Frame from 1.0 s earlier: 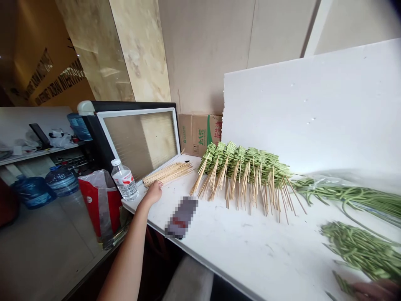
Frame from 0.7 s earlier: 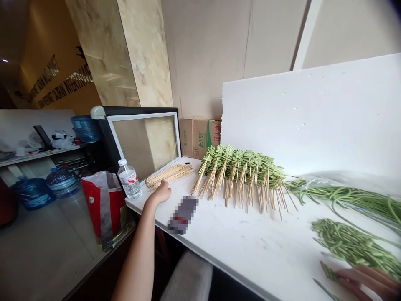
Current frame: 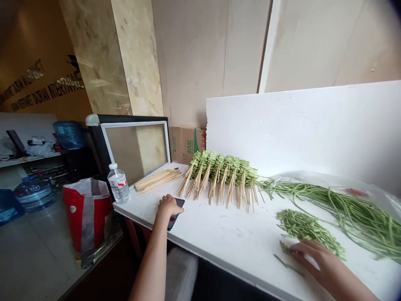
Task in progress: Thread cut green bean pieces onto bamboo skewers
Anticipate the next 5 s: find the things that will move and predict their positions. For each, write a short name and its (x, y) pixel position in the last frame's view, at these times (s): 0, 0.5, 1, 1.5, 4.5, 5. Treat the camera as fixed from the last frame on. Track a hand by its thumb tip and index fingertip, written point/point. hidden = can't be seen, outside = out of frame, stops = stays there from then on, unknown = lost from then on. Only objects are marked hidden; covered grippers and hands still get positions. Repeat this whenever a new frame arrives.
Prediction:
thin bamboo skewer: hidden (188, 160) (241, 192) (206, 186) hidden hidden
cut green bean piece: hidden hidden (353, 226) (368, 238) hidden hidden
left hand: (182, 212)/(170, 198) (179, 178)/(181, 181) (223, 196)/(227, 201) (193, 184)/(196, 184) (158, 187)/(156, 184) (157, 180)/(155, 180)

